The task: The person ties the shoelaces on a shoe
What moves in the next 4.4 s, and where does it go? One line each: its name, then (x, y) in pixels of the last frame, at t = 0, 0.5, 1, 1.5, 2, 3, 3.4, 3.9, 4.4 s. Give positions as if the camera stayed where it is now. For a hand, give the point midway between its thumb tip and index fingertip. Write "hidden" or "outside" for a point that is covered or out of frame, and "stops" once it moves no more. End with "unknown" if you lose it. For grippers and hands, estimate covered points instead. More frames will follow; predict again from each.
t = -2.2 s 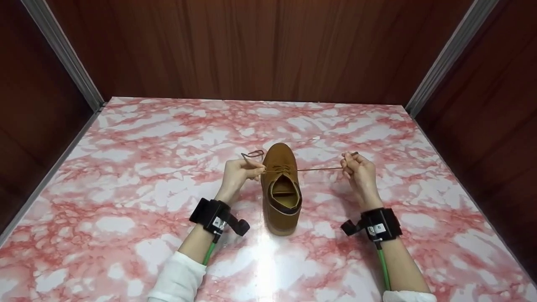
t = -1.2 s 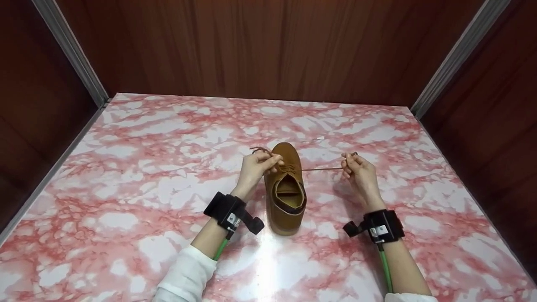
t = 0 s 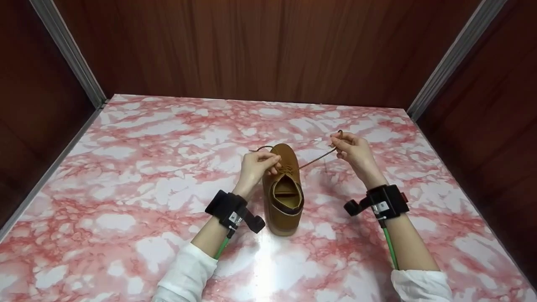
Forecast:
brown shoelace: (294, 169) (297, 168) (298, 167) (295, 164) (284, 164) (281, 170) (284, 166) stops
right hand: (336, 135) (321, 126) (304, 122) (290, 120) (269, 126) (256, 141) (279, 129) (296, 151) (293, 153)

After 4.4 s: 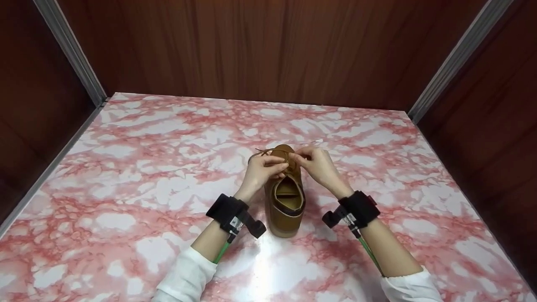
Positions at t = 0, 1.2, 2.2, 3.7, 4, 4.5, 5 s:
left hand: (291, 160) (280, 142) (290, 157) (275, 152) (281, 155) (289, 162) (298, 174)

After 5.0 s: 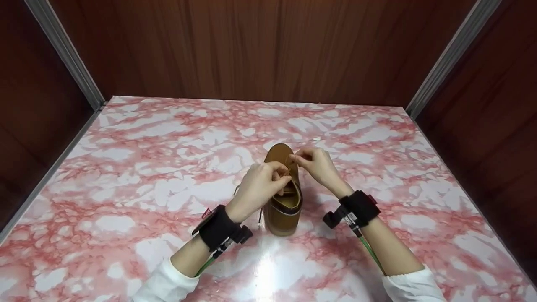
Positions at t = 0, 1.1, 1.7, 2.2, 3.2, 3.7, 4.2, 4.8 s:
left hand: (294, 173) (314, 202) (313, 180) (287, 157) stops
right hand: (296, 156) (297, 156) (297, 156) (296, 155) (289, 152) (301, 147) (302, 161) (303, 177)

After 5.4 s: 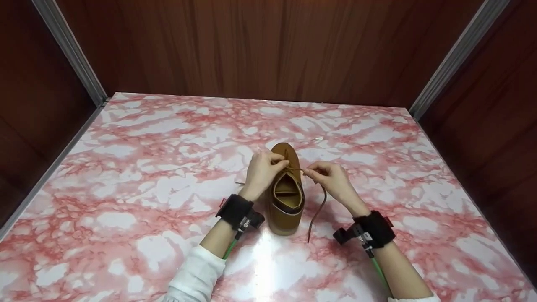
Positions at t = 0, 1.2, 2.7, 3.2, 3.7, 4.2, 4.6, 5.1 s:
right hand: (308, 169) (299, 166) (297, 167) (297, 165) (303, 172) stops

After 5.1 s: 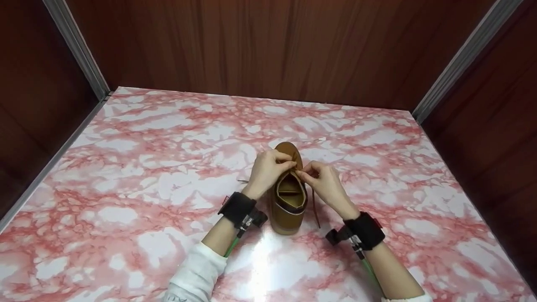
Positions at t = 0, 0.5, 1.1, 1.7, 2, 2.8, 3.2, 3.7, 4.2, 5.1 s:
left hand: (299, 158) (299, 158) (298, 157) (299, 156) (298, 155) (293, 155) (289, 153) stops
right hand: (304, 171) (301, 169) (306, 154) (296, 159) (298, 159) (303, 156) (306, 158) (308, 157) (309, 156) (313, 158)

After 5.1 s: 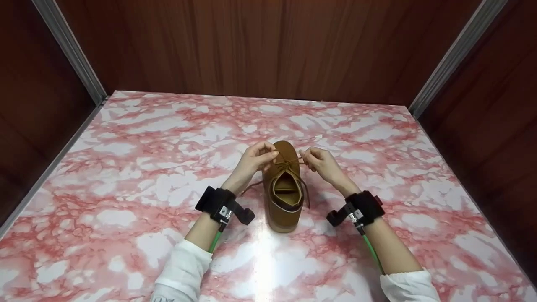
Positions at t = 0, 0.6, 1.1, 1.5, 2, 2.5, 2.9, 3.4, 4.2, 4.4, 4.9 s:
left hand: (281, 151) (280, 154) (278, 158) (283, 166) (276, 165) (276, 165) (277, 166) (273, 170) (266, 176) stops

